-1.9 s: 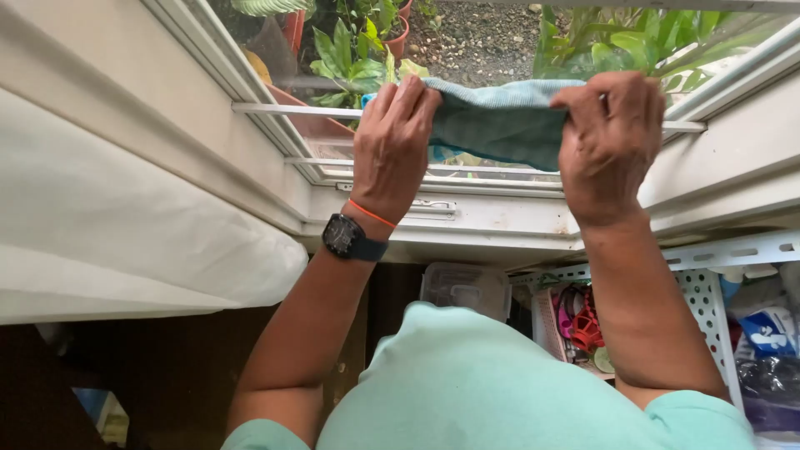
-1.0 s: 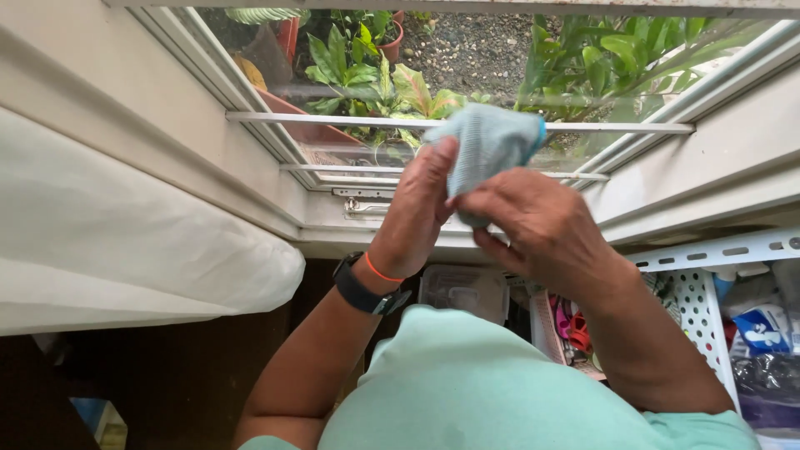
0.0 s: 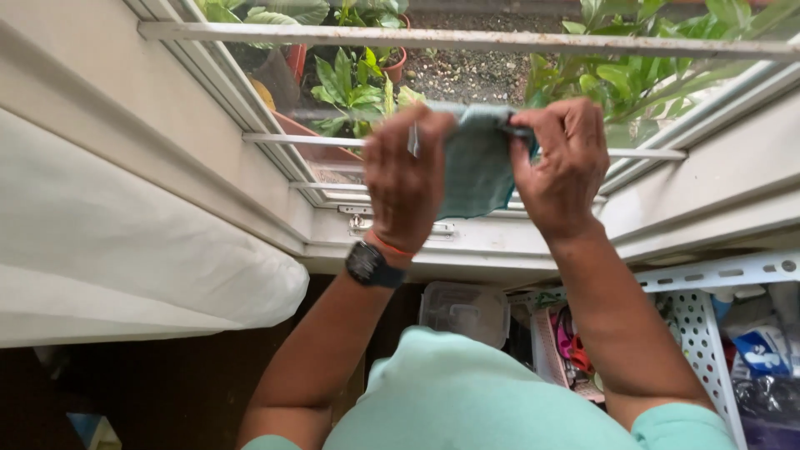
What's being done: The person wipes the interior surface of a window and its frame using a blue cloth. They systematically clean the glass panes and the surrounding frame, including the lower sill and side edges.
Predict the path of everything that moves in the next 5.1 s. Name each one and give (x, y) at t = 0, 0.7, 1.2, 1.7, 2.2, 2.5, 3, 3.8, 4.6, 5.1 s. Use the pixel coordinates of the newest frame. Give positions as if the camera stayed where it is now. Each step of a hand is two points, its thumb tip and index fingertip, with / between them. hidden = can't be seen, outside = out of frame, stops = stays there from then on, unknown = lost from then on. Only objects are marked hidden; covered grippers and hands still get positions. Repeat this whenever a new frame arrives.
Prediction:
light blue cleaning cloth: (475, 156) (349, 138) (393, 129) (660, 149) (636, 64) (634, 68) (664, 52) (369, 17) (747, 46) (650, 101)
left hand: (439, 126)/(444, 120) (351, 141)/(359, 127) (395, 141)/(404, 136) (667, 144)/(665, 150) (570, 129)/(617, 90) (578, 123)/(621, 80) outside/(664, 2) outside (576, 166)/(635, 143) (566, 227)/(610, 193)
right hand: (517, 127)/(520, 120) (373, 136)/(369, 135) (435, 131)/(427, 134) (672, 161)/(671, 148) (591, 123)/(632, 77) (588, 155)/(610, 113) (583, 126)/(590, 80) (362, 117)/(329, 82) (660, 122)/(734, 73) (597, 151)/(637, 124)

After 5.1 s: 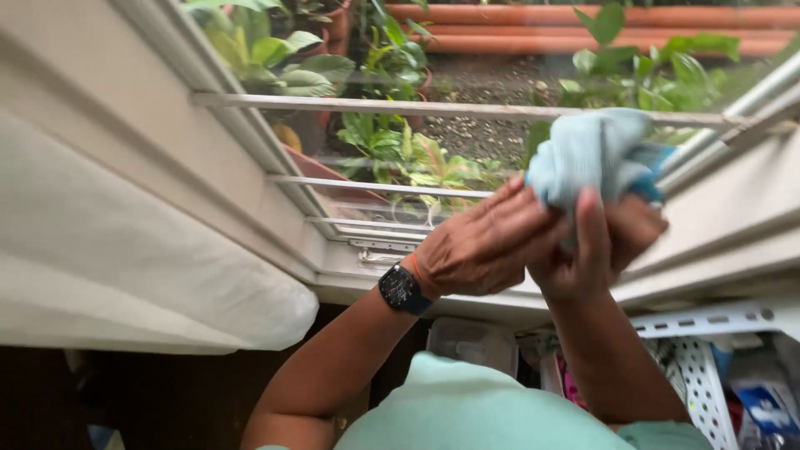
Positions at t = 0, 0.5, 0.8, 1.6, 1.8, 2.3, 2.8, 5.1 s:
light blue cleaning cloth: (595, 156) (432, 98) (213, 63) outside outside outside outside outside
left hand: (531, 262)/(565, 233) (377, 182)/(355, 125) (261, 160)/(194, 93) (425, 76)/outside (304, 33)/outside (320, 59)/outside (280, 77)/outside (231, 19)/outside
right hand: (556, 197)/(583, 176) (418, 136)/(394, 110) (223, 142)/(194, 114) (760, 85)/outside (445, 25)/outside outside (431, 31)/outside outside

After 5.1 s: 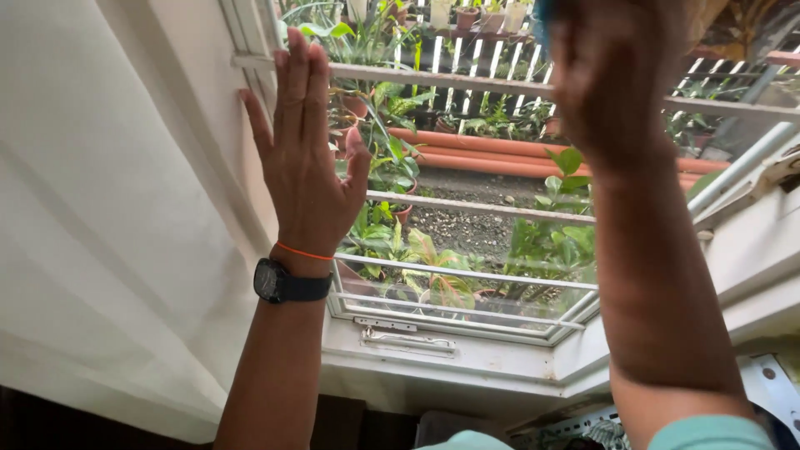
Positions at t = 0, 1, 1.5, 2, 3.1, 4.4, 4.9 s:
light blue cleaning cloth: (545, 19) (577, 112) (377, 137) (569, 255) (544, 269) (500, 282) (588, 317)
left hand: (352, 138)/(317, 58) (371, 184)/(326, 132) (368, 186)/(322, 139) (362, 183)/(321, 136) (406, 270)/(365, 231) (409, 277)/(375, 236) unknown
right hand: (627, 8)/(610, 25) (548, 163)/(554, 130) (365, 176)/(352, 144) (543, 290)/(553, 263) (539, 295)/(524, 281) (492, 323)/(482, 290) (567, 345)/(578, 319)

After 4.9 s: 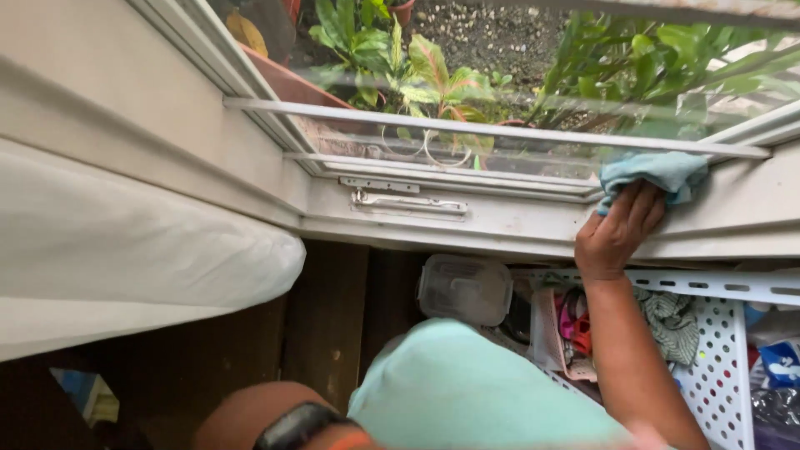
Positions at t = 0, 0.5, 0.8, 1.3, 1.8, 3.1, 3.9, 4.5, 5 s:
light blue cleaning cloth: (652, 175) (347, 130) (371, 155) (594, 212) (370, 180) (543, 209) (516, 223) (321, 188) (388, 229)
right hand: (610, 209)/(636, 177) (365, 162)/(334, 148) (382, 182)/(357, 176) (562, 225)/(593, 210) (376, 197)/(357, 193) (528, 231)/(532, 210) (513, 248)/(500, 226) (342, 211)/(310, 189) (375, 255)/(362, 251)

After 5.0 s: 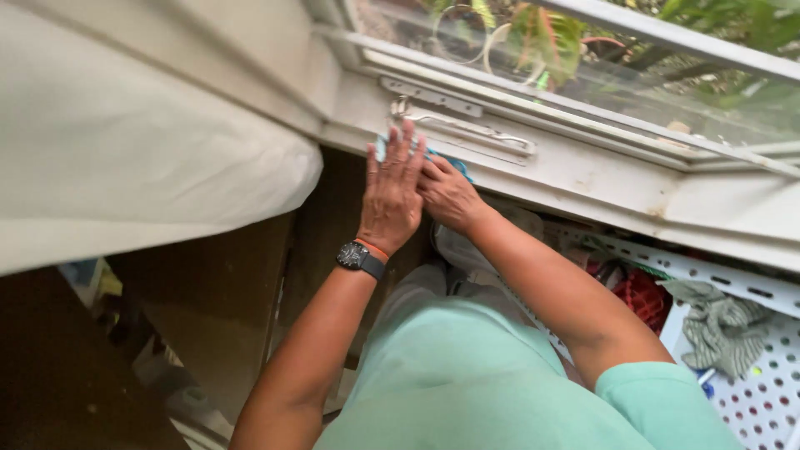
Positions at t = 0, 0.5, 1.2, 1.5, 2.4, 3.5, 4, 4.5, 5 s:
light blue cleaning cloth: (431, 157) (653, 234) (572, 173) (658, 191) (669, 135) outside outside outside outside
left hand: (408, 185)/(424, 139) (495, 169)/(540, 133) (498, 171)/(543, 133) (497, 170)/(544, 135) (499, 160)/(542, 130) (520, 28)/outside (521, 39)/outside (538, 50)/outside (537, 42)/outside
right hand: (410, 186)/(395, 179) (641, 247)/(655, 222) (561, 211)/(555, 171) (620, 214)/(630, 177) (590, 187)/(639, 128) outside outside outside outside

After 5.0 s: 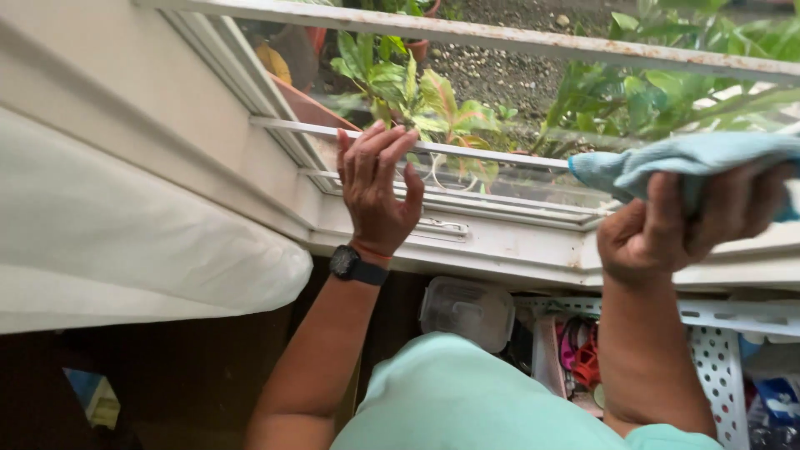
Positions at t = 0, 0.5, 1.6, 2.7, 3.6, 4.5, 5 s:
light blue cleaning cloth: (688, 162) (352, 5) (612, 2) (587, 48) outside hidden hidden
left hand: (409, 161)/(416, 135) (400, 172)/(399, 135) (439, 73)/(478, 33) (446, 51)/(481, 20) (447, 40)/(478, 32) outside unknown
right hand: (646, 209)/(662, 178) outside (513, 97)/(529, 5) (519, 101)/(503, 20) outside outside unknown

